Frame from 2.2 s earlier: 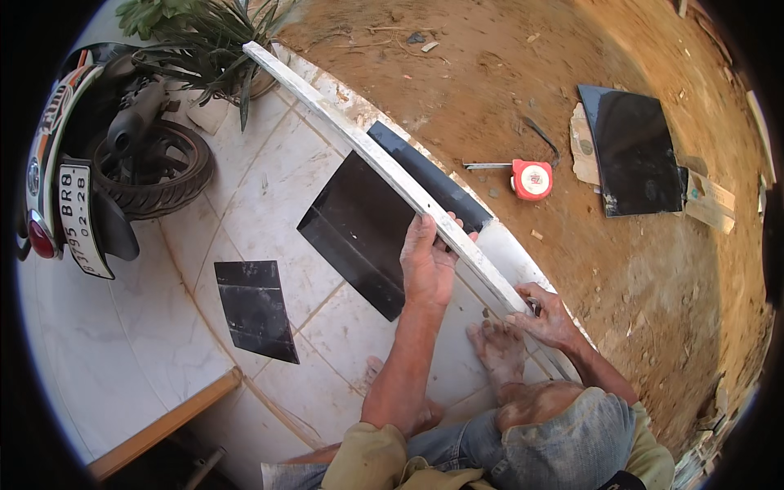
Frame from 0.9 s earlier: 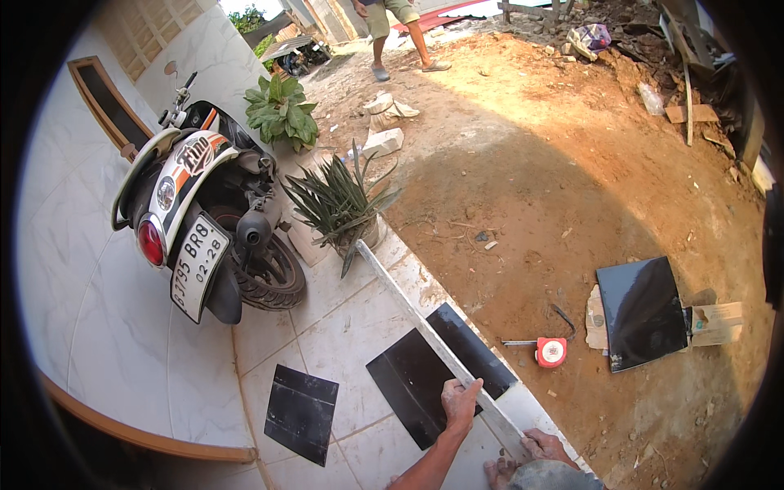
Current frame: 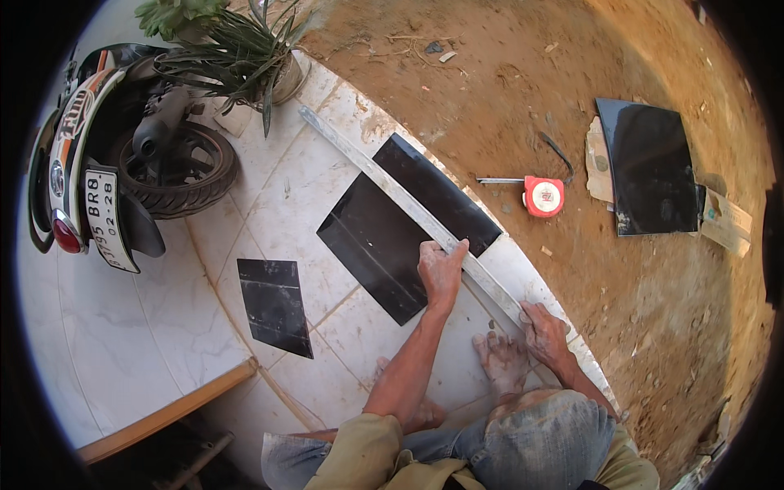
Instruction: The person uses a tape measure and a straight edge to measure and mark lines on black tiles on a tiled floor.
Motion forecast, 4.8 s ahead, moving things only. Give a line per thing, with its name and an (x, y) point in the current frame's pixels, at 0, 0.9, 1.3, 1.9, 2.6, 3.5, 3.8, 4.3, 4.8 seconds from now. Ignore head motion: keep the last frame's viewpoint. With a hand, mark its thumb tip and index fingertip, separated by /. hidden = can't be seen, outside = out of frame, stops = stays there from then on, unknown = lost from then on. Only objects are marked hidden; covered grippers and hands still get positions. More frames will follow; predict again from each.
long metal straight edge: (441, 236) (445, 234) (449, 242) (446, 239) (451, 242) (462, 252) stops
red tape measure: (544, 197) (544, 197) (544, 197) (544, 197) (542, 199) (531, 220) (526, 219) stops
tile scoring cutter with clear handle: hidden hidden (570, 328) (557, 315) (608, 196) hidden hidden hidden hidden
left hand: (462, 241)/(445, 246) (467, 242)/(444, 252) (458, 241)/(439, 252) (399, 204)/(384, 203) (407, 216)/(379, 196) (466, 242)/(465, 224) (470, 248)/(469, 240) (468, 239)/(466, 238) (465, 240)/(463, 233)
right hand: (529, 321)/(524, 303) (529, 322)/(523, 301) (526, 327)/(526, 299) (508, 324)/(512, 294) (545, 223)/(549, 167) (553, 234)/(528, 200) (549, 235)/(525, 202) (543, 230)/(514, 197) (543, 233)/(515, 200)

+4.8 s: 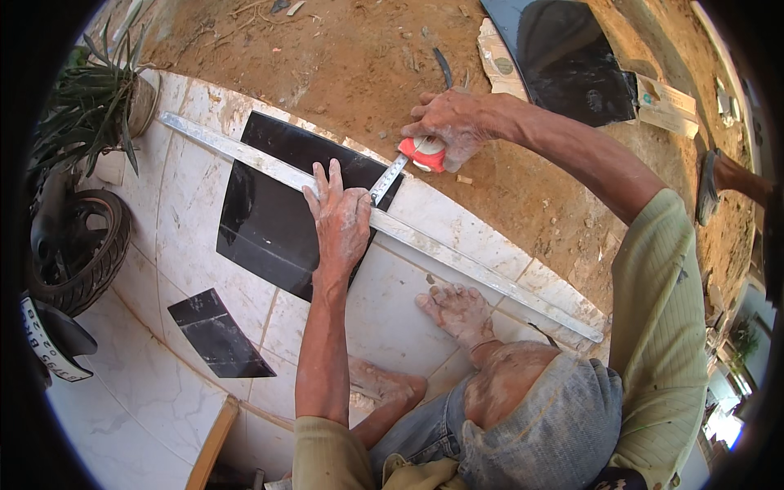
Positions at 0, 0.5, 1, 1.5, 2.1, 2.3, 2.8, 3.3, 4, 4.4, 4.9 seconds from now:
long metal straight edge: (368, 214) (362, 211) (361, 211) (360, 212) (358, 214) (357, 207) (361, 210) (362, 217) (352, 215) stops
left hand: (367, 198)/(363, 191) (325, 179)/(264, 189) (338, 184)/(278, 184) unknown

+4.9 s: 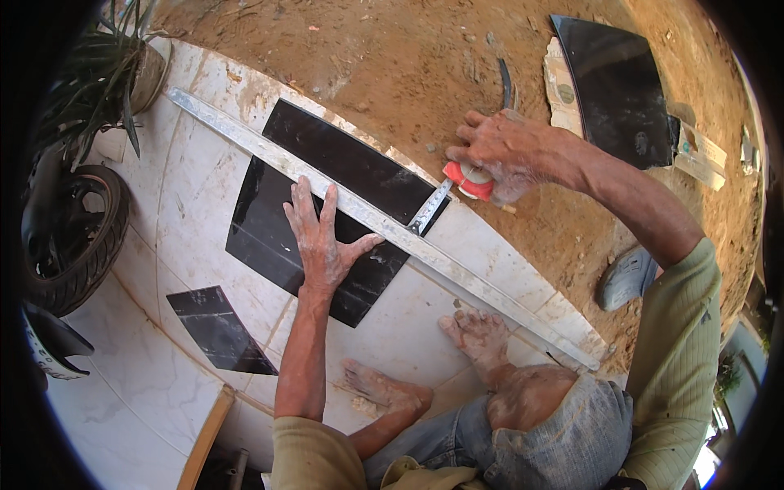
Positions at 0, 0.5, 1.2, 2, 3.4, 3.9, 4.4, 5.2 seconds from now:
long metal straight edge: (385, 225) (379, 219) (371, 211) (359, 200) (340, 194) (346, 196) stops
red tape measure: (470, 179) (469, 181) (479, 178) (342, 66) (317, 78) (321, 78) (324, 78) (318, 81)
right hand: (500, 187)/(469, 160) (493, 186)/(469, 161) (503, 184)/(473, 156) (375, 72)/(347, 51) (353, 79)/(317, 64) (359, 75)/(313, 56) (362, 78)/(313, 56) (337, 85)/(320, 70)

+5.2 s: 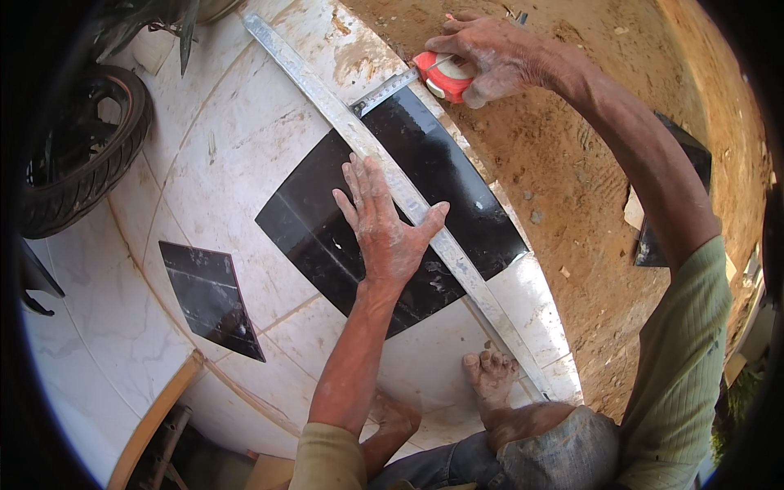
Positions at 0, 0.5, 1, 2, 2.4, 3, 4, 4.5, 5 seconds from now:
long metal straight edge: (421, 216) (420, 216) (427, 223) (440, 238) hidden hidden (444, 250) stops
red tape measure: (442, 76) (442, 76) (442, 75) (521, 119) (568, 240) (550, 243) (547, 239) stops
left hand: (445, 212)/(368, 160) (439, 234)/(366, 160) unknown
right hand: (463, 90)/(448, 65) (479, 94)/(436, 50) (478, 93)/(436, 49) (539, 138)/(526, 103) (581, 261)/(562, 216) (568, 260)/(548, 219) (567, 257)/(545, 215) stops

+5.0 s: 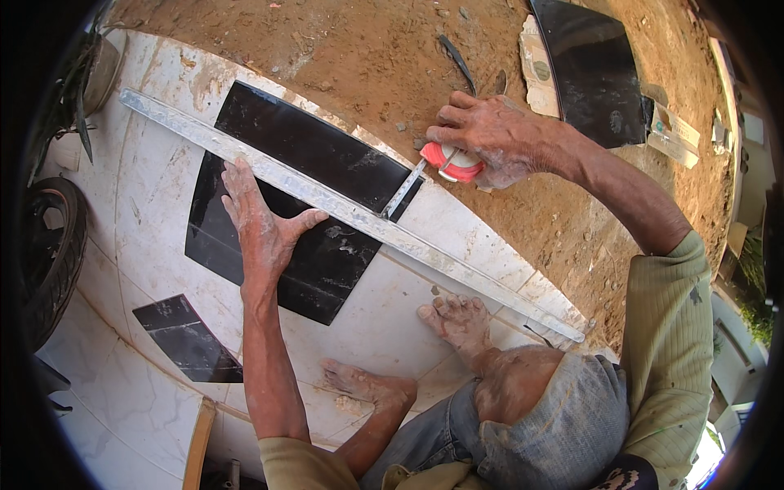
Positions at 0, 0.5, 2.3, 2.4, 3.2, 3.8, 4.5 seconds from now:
long metal straight edge: (349, 212) (348, 211) (347, 211) (348, 211) (332, 199) (320, 193) (329, 198)
red tape measure: (452, 160) (452, 161) (451, 162) (450, 162) (461, 157) (296, 53) (274, 60)
right hand: (487, 173)/(436, 136) (489, 172)/(437, 137) (482, 164)/(444, 137) (480, 160)/(446, 137) (488, 168)/(446, 136) (333, 56)/(271, 31) (292, 58)/(275, 45)

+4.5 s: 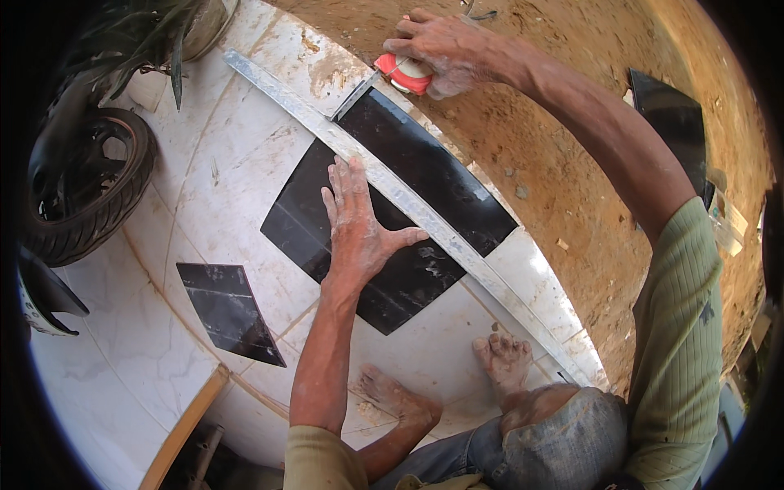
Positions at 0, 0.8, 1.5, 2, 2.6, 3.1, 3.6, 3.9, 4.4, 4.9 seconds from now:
long metal straight edge: (426, 218) (434, 225) (432, 227) (422, 209) (418, 196) (420, 195) (441, 217) (435, 214) (433, 209) (432, 204)
red tape measure: (404, 72) (477, 60) (535, 86) (542, 88) stops
tile scoring cutter with clear handle: hidden hidden hidden hidden (490, 115) (438, 90) (440, 96) (549, 235) (512, 134) (436, 89)
left hand: (425, 238)/(355, 160) (427, 238)/(354, 158) (426, 231)/(348, 160) (433, 228)/(357, 158) (439, 225)/(362, 154) (440, 225)/(366, 155) (440, 223)/(367, 154) (437, 219)/(360, 153) unknown
right hand: (423, 76)/(409, 58) (487, 77)/(476, 41) (543, 110)/(539, 59) (558, 86)/(555, 67) (394, 102)/(405, 100) (360, 114)/(366, 107) (355, 130)/(357, 119) (468, 242)/(477, 238) (423, 144)/(431, 140) (353, 123)/(360, 116)

